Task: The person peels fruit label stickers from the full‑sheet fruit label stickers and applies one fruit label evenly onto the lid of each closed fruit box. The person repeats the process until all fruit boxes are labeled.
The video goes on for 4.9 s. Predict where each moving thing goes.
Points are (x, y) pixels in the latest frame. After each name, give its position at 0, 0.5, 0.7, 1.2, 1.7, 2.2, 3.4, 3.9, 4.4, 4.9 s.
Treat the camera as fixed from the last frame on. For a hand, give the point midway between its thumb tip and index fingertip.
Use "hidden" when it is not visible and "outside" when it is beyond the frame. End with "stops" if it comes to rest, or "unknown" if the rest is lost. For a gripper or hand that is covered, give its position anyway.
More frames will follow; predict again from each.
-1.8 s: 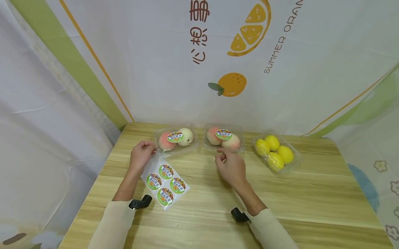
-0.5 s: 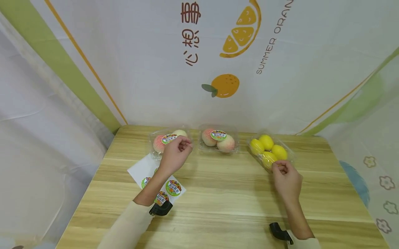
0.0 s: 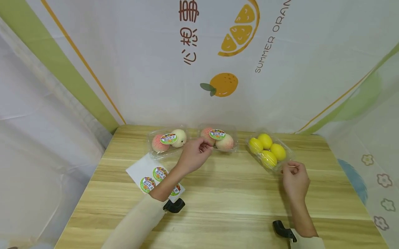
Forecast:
clear plastic box of lemons: (268, 151) (268, 151) (269, 151) (268, 152) (268, 157) (265, 164) (257, 176) (250, 178) (239, 175) (226, 172)
left hand: (209, 148) (223, 155) (227, 158) (232, 163) (235, 166) (237, 163) (233, 166) (225, 170) (214, 170) (202, 168)
right hand: (284, 164) (287, 166) (287, 165) (287, 166) (290, 171) (288, 173) (283, 183) (276, 180) (263, 175) (250, 171)

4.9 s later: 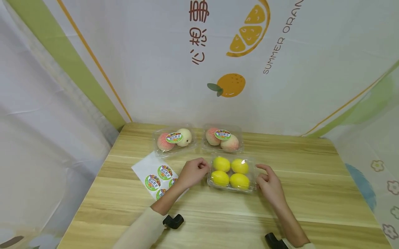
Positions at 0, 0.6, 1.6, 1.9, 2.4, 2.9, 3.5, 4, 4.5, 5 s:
clear plastic box of lemons: (231, 173) (221, 172) stops
white sheet of fruit labels: (158, 177) (158, 177) (158, 177) (158, 177) (158, 177) (159, 179) (159, 180) (157, 183) (156, 192) (161, 192)
round fruit label sticker: (153, 183) (153, 183) (153, 183) (153, 183) (153, 183) (152, 182) (151, 184) (148, 186) (147, 192) (152, 191)
left hand: (206, 168) (196, 168) (191, 170) (184, 172) (156, 172) (140, 165) (142, 171) (142, 178) (142, 183) (148, 181)
right hand: (255, 172) (244, 170) (241, 170) stops

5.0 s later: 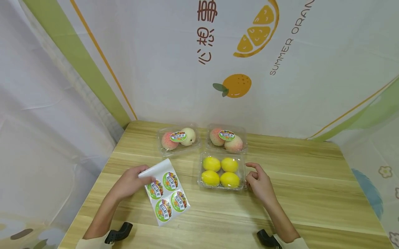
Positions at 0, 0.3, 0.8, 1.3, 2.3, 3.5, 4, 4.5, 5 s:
white sheet of fruit labels: (165, 190) (166, 186) (173, 173) (177, 167) (198, 165) (219, 164) (218, 169) stops
round fruit label sticker: (155, 189) (157, 185) (165, 174) (169, 165) (189, 162) (213, 166) (215, 164) stops
left hand: (151, 179) (153, 174) (162, 164) (169, 154) (190, 150) (214, 154) (213, 159) stops
right hand: (243, 171) (244, 171) (244, 171) (243, 171) (246, 163) (214, 162) (216, 159) stops

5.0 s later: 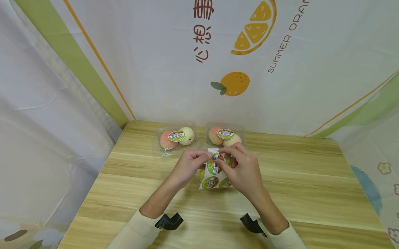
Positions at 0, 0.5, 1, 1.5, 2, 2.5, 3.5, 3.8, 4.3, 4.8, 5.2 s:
white sheet of fruit labels: (216, 169) (217, 169) (218, 162) (216, 164) (217, 163) (217, 163) (217, 169) (216, 167) (213, 165) (211, 163) (207, 162)
left hand: (210, 160) (210, 158) (209, 156) (209, 156) (209, 157) (208, 158) (207, 156) (206, 155) (202, 154) (200, 153) (194, 153)

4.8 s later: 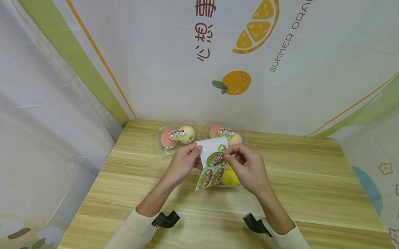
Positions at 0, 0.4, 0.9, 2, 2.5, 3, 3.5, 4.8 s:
white sheet of fruit labels: (211, 163) (208, 161) (202, 161) (174, 161) (163, 165) (156, 168) (147, 172) (149, 172)
round fruit label sticker: (216, 159) (215, 159) (221, 158) (225, 161) (225, 162) (226, 162) stops
left hand: (200, 152) (195, 152) (187, 151) (160, 154) (149, 160) (141, 161) (127, 162) (122, 165)
right hand: (222, 157) (223, 156) (228, 155) (231, 158) (232, 158) (232, 159) (233, 159) (236, 160)

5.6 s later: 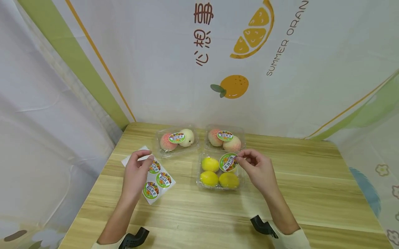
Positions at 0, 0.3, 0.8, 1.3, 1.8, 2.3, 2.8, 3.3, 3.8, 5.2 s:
round fruit label sticker: (228, 163) (227, 164) (224, 165) (223, 165) (224, 166) (224, 165) (225, 163) (226, 153) (226, 152) (226, 158)
left hand: (147, 155) (179, 149) (216, 155) (222, 157) (222, 159) (222, 159) (222, 157) (216, 153) (215, 154) (213, 159)
right hand: (234, 159) (233, 159) (227, 159) (225, 159) (226, 159) (226, 160) (226, 158) (228, 156) (232, 154) (231, 158)

